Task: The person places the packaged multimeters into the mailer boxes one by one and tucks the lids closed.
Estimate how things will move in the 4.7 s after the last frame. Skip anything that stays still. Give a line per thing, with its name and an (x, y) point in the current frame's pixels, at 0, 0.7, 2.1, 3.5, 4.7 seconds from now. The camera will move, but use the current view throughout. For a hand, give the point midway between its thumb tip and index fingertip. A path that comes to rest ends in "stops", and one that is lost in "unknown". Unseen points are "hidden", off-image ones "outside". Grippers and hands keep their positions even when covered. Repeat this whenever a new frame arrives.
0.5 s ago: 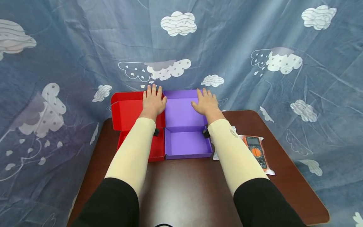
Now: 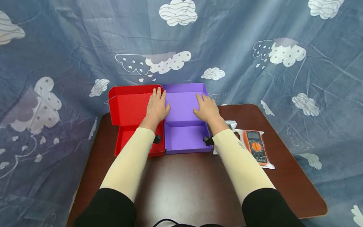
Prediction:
bagged green multimeter: (229, 127) (229, 127) (229, 127) (221, 130) (221, 128)
left hand: (173, 96) (174, 111) (172, 133) (174, 136) (175, 136)
right hand: (203, 101) (207, 116) (227, 129) (232, 139) (232, 137)

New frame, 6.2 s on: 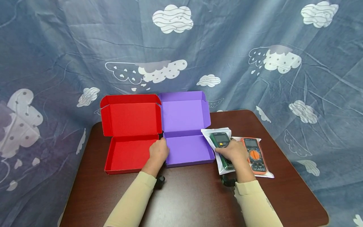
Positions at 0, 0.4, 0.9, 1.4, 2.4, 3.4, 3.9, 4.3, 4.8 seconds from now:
bagged green multimeter: (222, 149) (220, 150) (217, 151) (215, 152) (209, 152) (202, 150) (198, 147) (196, 147) (193, 146)
right hand: (232, 150) (229, 149) (226, 149) (223, 150) (217, 150) (209, 150) (205, 149) (203, 147) (200, 147)

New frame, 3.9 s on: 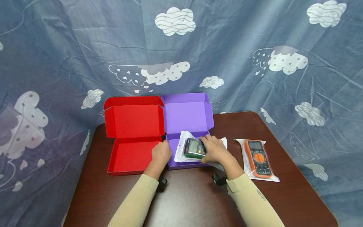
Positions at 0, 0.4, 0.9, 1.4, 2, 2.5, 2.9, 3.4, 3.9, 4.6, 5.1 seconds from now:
bagged green multimeter: (201, 149) (198, 149) (196, 148) (194, 148) (193, 149) (191, 148) (189, 148) (189, 150) stops
right hand: (208, 151) (205, 149) (203, 149) (200, 150) (198, 151) (196, 150) (194, 150) (193, 152) (192, 152) (193, 155) (193, 156)

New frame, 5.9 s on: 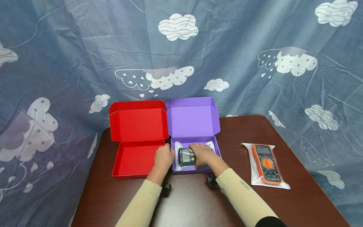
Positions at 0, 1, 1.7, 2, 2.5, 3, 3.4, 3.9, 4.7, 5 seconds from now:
red mailer box: (140, 141) (130, 143) stops
left hand: (177, 151) (170, 152) (174, 150) (175, 145) (174, 133) (178, 128) (180, 127) (182, 129) (179, 130) (179, 131)
right hand: (200, 160) (200, 160) (201, 156) (200, 151) (209, 136) (221, 128) stops

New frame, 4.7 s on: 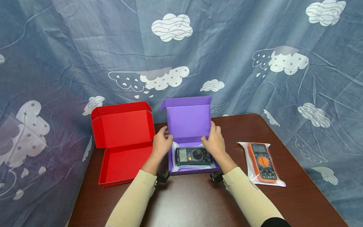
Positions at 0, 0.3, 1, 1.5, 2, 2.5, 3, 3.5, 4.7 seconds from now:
left hand: (175, 131) (175, 132) (175, 133) (175, 133) (176, 134) (175, 135) (175, 137) stops
right hand: (216, 129) (216, 129) (215, 130) (215, 131) (216, 133) (218, 135) (219, 137) (221, 140) (222, 143)

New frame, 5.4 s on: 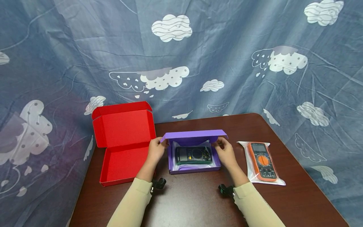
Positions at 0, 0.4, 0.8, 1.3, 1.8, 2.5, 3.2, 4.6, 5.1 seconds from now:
purple mailer box: (193, 141) (193, 142) (194, 143) (194, 150) (194, 152) (194, 154) (193, 156) stops
left hand: (174, 142) (174, 140) (175, 140) (175, 145) (176, 147) (177, 153) (176, 156) (176, 157) (176, 159)
right hand: (222, 143) (225, 143) (225, 141) (226, 144) (225, 146) (223, 150) (223, 153) (223, 155) (224, 156)

